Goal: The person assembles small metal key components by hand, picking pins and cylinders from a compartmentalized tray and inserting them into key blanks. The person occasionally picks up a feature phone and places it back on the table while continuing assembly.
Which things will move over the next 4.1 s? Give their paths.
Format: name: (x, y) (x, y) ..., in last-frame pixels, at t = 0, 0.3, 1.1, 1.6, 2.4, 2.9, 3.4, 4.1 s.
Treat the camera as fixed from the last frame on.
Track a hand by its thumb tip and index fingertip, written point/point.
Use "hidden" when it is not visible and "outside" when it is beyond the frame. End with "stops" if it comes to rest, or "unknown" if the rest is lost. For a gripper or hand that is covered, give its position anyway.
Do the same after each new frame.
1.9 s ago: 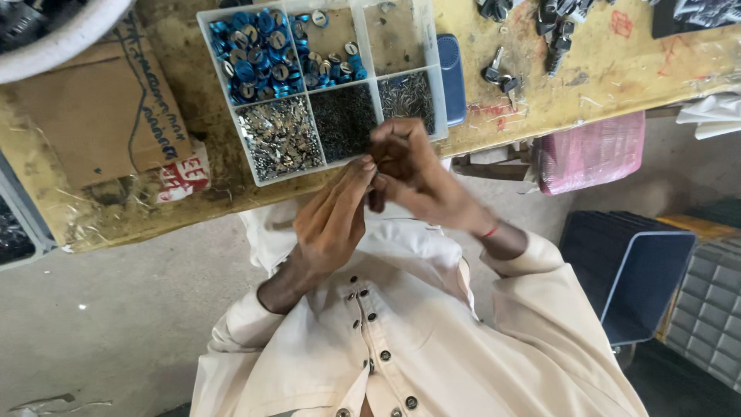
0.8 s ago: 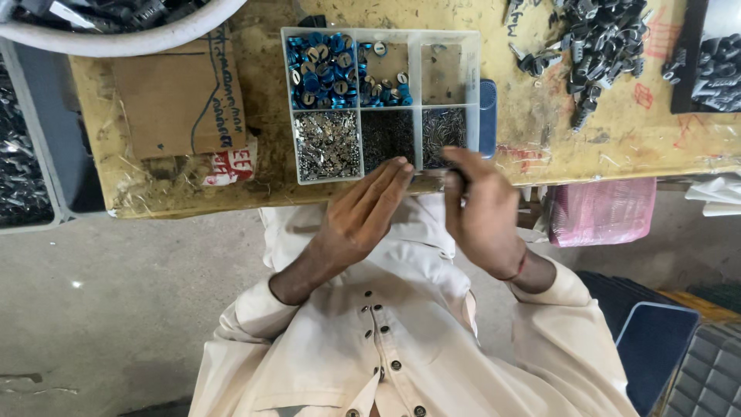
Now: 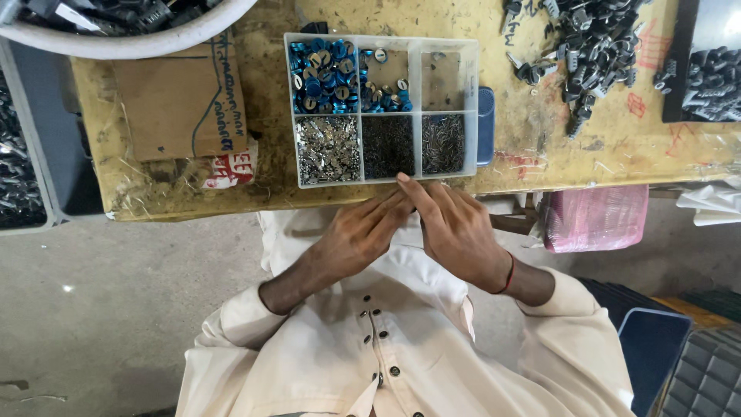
left hand: (390, 216)/(405, 199) (399, 228)/(393, 193) (330, 164)/(330, 152) (363, 168)/(363, 161) (400, 177)/(403, 163) (395, 168)/(398, 156) (392, 178)/(400, 167) (391, 177)/(395, 171)
right hand: (433, 212)/(415, 176) (438, 220)/(397, 183) (412, 155)/(412, 146) (407, 162)/(411, 151) (412, 170)/(412, 166) (415, 163)/(416, 158) (406, 172)/(407, 167) (407, 173)/(402, 161)

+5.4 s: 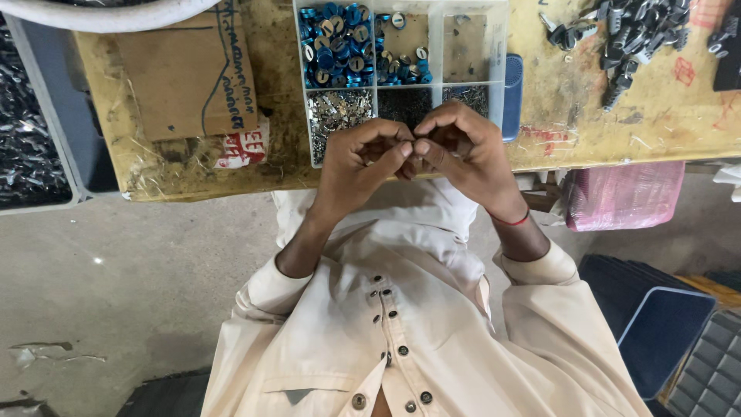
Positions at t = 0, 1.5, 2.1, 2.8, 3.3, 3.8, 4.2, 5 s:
pair of black-headed keys: (564, 36) (564, 36) (564, 36) (564, 36) (568, 41) (534, 97) (461, 168) (555, 84)
grey metal lock cylinder: hidden hidden hidden hidden (535, 38) (503, 105) (433, 167) (418, 166)
left hand: (406, 147)/(412, 141) (414, 175)/(421, 169) (413, 171)/(421, 160) (413, 183)/(418, 182) (398, 170)/(403, 163) (410, 169)/(416, 162) (420, 172)/(426, 162) (408, 172)/(415, 159)
right hand: (422, 149)/(429, 132) (436, 182)/(445, 176) (433, 173)/(441, 165) (488, 104)/(484, 105) (552, 33)/(567, 16) (534, 109)/(516, 101) (442, 172)/(454, 152) (514, 142)/(509, 108)

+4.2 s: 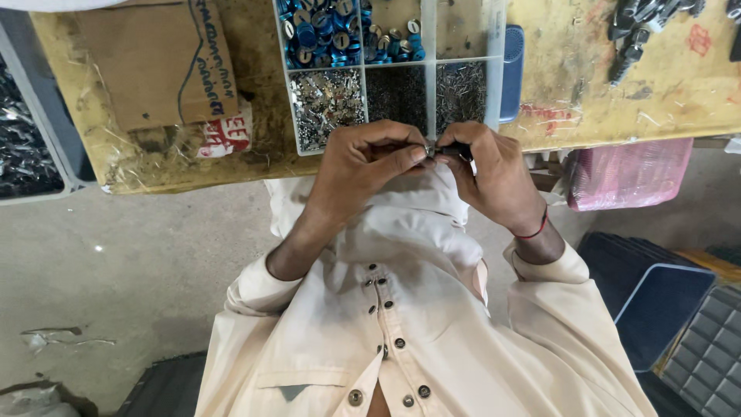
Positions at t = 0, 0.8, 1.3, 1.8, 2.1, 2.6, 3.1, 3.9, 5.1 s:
pair of black-headed keys: (456, 151) (563, 56) stops
grey metal lock cylinder: (430, 149) (414, 148) (416, 149) (426, 140) (431, 153) (431, 165) (429, 157) (410, 147) (383, 131)
left hand: (416, 155)/(423, 143) (403, 155)/(411, 141) (402, 152)/(407, 140) (403, 150)/(410, 145) (412, 160)/(418, 157) (413, 171)/(415, 166) (431, 177)/(425, 148) (409, 160)/(415, 149) (379, 141)/(380, 132)
right hand: (440, 154)/(452, 133) (516, 120)/(511, 84) (418, 160)/(420, 134) (430, 145)/(420, 124) (438, 150)/(434, 135) (441, 160)/(428, 151) (433, 164)/(437, 142) outside (405, 108)/(406, 95)

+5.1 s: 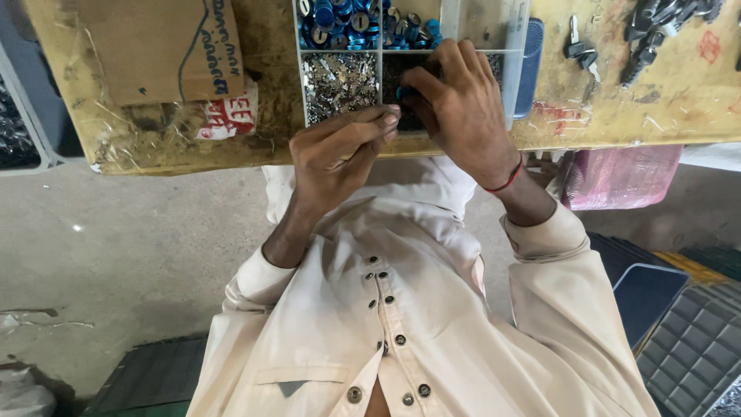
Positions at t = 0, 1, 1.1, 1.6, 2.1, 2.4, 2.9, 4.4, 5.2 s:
pair of black-headed keys: (581, 52) (581, 52) (581, 52) (581, 52) (515, 106) hidden hidden hidden hidden
grey metal lock cylinder: (391, 119) (402, 135) (404, 139) (410, 143) (420, 130) (429, 141) hidden hidden hidden
round blue lock cap: (403, 93) (406, 133) (407, 138) (413, 145) (425, 130) hidden hidden hidden hidden
left hand: (386, 129)/(388, 121) (388, 150)/(393, 146) (392, 156)/(398, 148) (409, 141)/(417, 125) (412, 132)/(422, 113) (400, 151)/(422, 133) (364, 134)/(354, 113) (400, 108)/(401, 90) (404, 120)/(408, 103)
right hand: (412, 97)/(415, 83) (416, 138)/(417, 103) (416, 143)/(419, 106) (536, 79)/(509, 69) (567, 97)/(530, 95) (450, 155)/(449, 111) outside (434, 94)/(431, 92) (422, 107)/(426, 103)

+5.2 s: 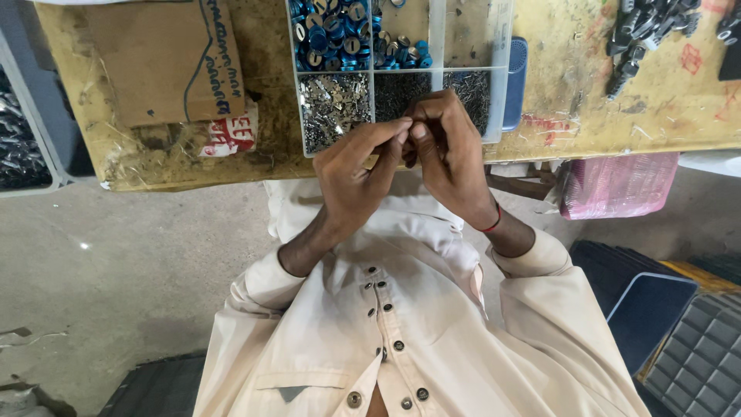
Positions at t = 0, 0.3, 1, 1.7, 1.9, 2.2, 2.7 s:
left hand: (398, 135)/(401, 120) (398, 146)/(404, 124) (400, 143)/(397, 125) (407, 160)/(412, 160) (415, 157)/(419, 160) (412, 156)/(416, 151) (400, 144)/(404, 141)
right hand: (415, 123)/(418, 119) (418, 125)/(425, 116) (416, 131)/(426, 124) (429, 153)/(424, 142) (432, 143)/(430, 139) (425, 146)/(431, 133) (480, 107)/(485, 98)

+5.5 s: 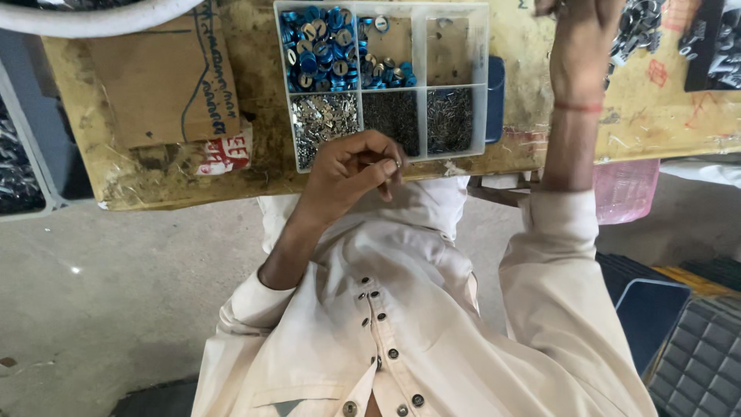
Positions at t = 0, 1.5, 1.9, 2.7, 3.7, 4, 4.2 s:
pair of black-headed keys: (560, 6) (443, 183) (563, 131) (535, 95) stops
grey metal lock cylinder: hidden (414, 177) (395, 168) (434, 146) (413, 172) (417, 167) (400, 164)
left hand: (392, 164)/(397, 161) (401, 189)/(409, 179) (380, 173)/(386, 163) (392, 170)/(398, 165) (402, 178)/(402, 176) (416, 184)/(409, 166) (393, 173)/(390, 156)
right hand: outside (435, 191)/(427, 169) (556, 117)/(546, 100) (449, 140)/(432, 132) (425, 175)/(414, 167) (414, 174)/(413, 152) (411, 175)/(406, 151)

